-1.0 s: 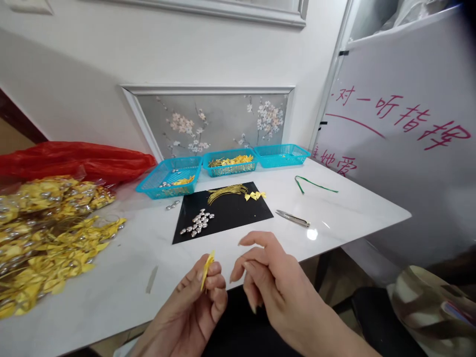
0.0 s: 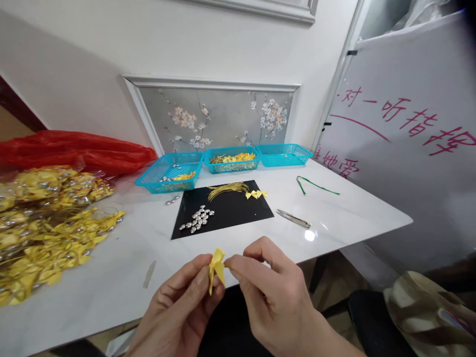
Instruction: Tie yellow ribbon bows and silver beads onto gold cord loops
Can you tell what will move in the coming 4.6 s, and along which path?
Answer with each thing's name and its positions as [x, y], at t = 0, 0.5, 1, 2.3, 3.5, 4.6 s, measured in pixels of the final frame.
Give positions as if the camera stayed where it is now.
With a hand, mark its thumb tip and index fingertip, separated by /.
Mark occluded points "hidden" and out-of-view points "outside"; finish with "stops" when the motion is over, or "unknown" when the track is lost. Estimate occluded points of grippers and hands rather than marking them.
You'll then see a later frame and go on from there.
yellow ribbon bow: [216, 267] [222, 282] [225, 290] [228, 294] [215, 266] [210, 263]
needle with thin thread: hidden hidden hidden hidden [236, 311] [234, 268]
left hand: [214, 271]/[204, 258] [213, 284]/[214, 277] [218, 287]/[219, 280] [219, 289]/[222, 284] [207, 264]/[211, 260] [197, 229]/[194, 224]
right hand: [248, 271]/[222, 273] [237, 274]/[218, 287] [244, 275]/[221, 296] [245, 279]/[227, 299] [268, 310]/[258, 339] [239, 261]/[235, 270]

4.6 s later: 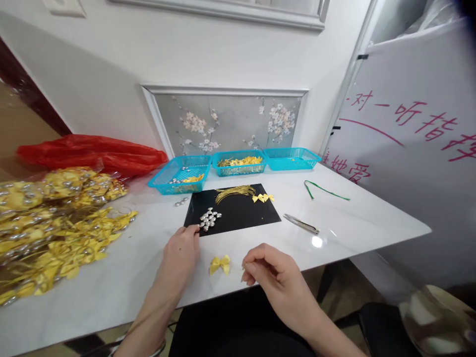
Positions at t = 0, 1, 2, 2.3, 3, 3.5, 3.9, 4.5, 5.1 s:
yellow ribbon bow: [220, 264] [229, 258] [220, 260] [220, 262] [219, 278] [227, 271] [227, 264] [223, 268] [213, 271]
silver bead: hidden [229, 272] [221, 274] [219, 274] [214, 278] [222, 276] [228, 271] [223, 280] [214, 286]
needle with thin thread: [243, 270] [233, 267] [231, 257] [230, 254] [226, 252] [219, 248] [215, 250] [218, 248] [227, 276]
left hand: [206, 229]/[203, 224] [230, 268]/[224, 262] [229, 263]/[226, 263] [219, 273]/[217, 269] [216, 276]/[215, 272] [226, 269]/[230, 256] [231, 263]/[234, 265] [226, 269]/[228, 267] [215, 274]/[215, 270]
right hand: [248, 263]/[245, 272] [248, 264]/[230, 271] [235, 272]/[219, 276] [251, 239]/[247, 249] [232, 223]/[232, 235] [218, 222]/[220, 234] [221, 202]/[224, 215] [243, 230]/[228, 216] [244, 273]/[224, 278]

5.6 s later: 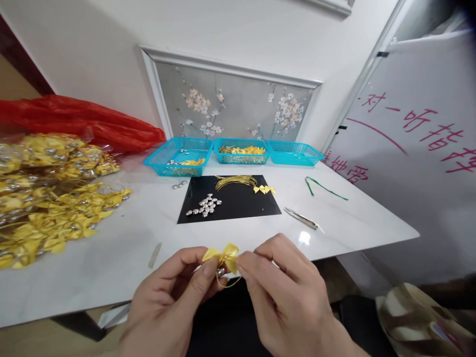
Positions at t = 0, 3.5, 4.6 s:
yellow ribbon bow: [222, 258] [224, 274] [236, 286]
silver bead: [221, 271] hidden [225, 303]
needle with thin thread: [237, 264] hidden [267, 198]
left hand: [219, 261]/[213, 257] [219, 277]/[224, 275] [238, 273]/[238, 287]

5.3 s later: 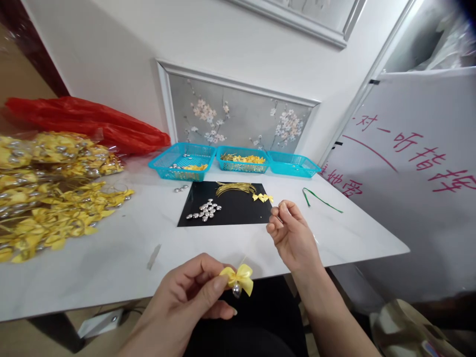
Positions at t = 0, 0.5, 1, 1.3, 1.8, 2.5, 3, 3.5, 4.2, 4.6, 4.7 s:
yellow ribbon bow: [238, 278] [236, 274] [230, 266] [228, 265] [207, 267] [230, 247] [230, 245] [230, 245] [245, 246] [241, 247] [239, 248]
silver bead: [237, 290] [234, 284] [229, 274] [224, 275] [227, 263] [230, 252] [228, 247] [228, 247] [232, 248] stops
gold cord: hidden hidden hidden hidden hidden hidden hidden hidden [246, 271] [232, 272] [234, 258]
needle with thin thread: [271, 205] [259, 255] [248, 251] [242, 249] [232, 246] [249, 226] [257, 218] [268, 219] [249, 221] [241, 230] [239, 231]
left hand: [234, 270]/[234, 286] [235, 269]/[234, 282] [229, 273]/[217, 249] [223, 265]/[219, 258] [215, 266]/[209, 258] [201, 207]/[200, 203] [236, 184]/[233, 179] [241, 182]/[238, 176] [253, 244]/[247, 244] [241, 271]/[238, 268] [236, 270]/[234, 277]
right hand: [279, 203]/[284, 208] [243, 259]/[243, 271] [239, 257]/[246, 281] [256, 247]/[246, 256] [232, 254]/[224, 248] [245, 243]/[240, 249] [261, 220]/[249, 219] [273, 220]/[260, 217] [250, 223]/[244, 224] [244, 230]/[235, 234] [243, 230]/[235, 234]

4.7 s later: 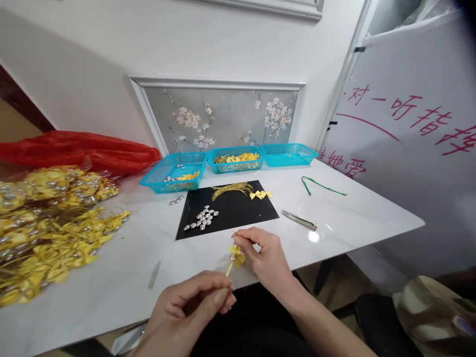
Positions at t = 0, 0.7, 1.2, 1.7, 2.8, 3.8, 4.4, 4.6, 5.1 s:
gold cord: [229, 269] [226, 279] [225, 285] [227, 290] [239, 298] [239, 291] [240, 286] [233, 287] [230, 278]
needle with thin thread: [234, 238] [231, 281] hidden hidden [229, 281] [234, 278] [241, 274] [251, 254] [244, 259]
left hand: [228, 284]/[231, 289] [234, 289]/[232, 306] [231, 288]/[232, 306] [230, 287]/[228, 308] [231, 285]/[227, 274] [229, 281]/[235, 282] [235, 273]/[243, 281] [233, 268]/[237, 279] [230, 261]/[231, 274]
right hand: [238, 237]/[230, 242] [241, 265]/[217, 270] [233, 274]/[216, 276] [234, 275]/[217, 276] [244, 270]/[235, 280] [241, 269]/[236, 284] [249, 268]/[240, 283] [255, 252]/[248, 260] [242, 245]/[236, 254]

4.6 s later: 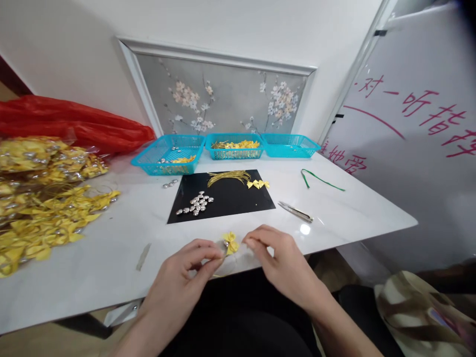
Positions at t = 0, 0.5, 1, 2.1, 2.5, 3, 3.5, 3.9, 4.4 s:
yellow ribbon bow: [231, 243] [224, 248] [212, 256] [202, 259] [200, 265] [196, 265] [199, 267] [208, 262] [201, 261]
gold cord: [222, 275] [219, 266] [208, 283] [216, 291] [218, 292] [217, 289] [215, 289] [207, 302] [210, 294]
needle with thin thread: [242, 243] [235, 247] [224, 254] hidden hidden hidden hidden hidden hidden
left hand: [223, 256]/[226, 267] [220, 249]/[220, 262] [214, 256]/[218, 263] [200, 266]/[209, 256] [201, 268]/[211, 260] [206, 271]/[209, 262] [206, 263]/[211, 262] [209, 263]/[209, 259] [205, 261]/[212, 260]
right hand: [247, 242]/[240, 249] [233, 233]/[227, 242] [224, 239]/[212, 245] [229, 253]/[214, 263] [233, 255]/[216, 267] [232, 258]/[217, 271] [229, 258]/[217, 273] [228, 241]/[223, 248] [227, 255]/[214, 263]

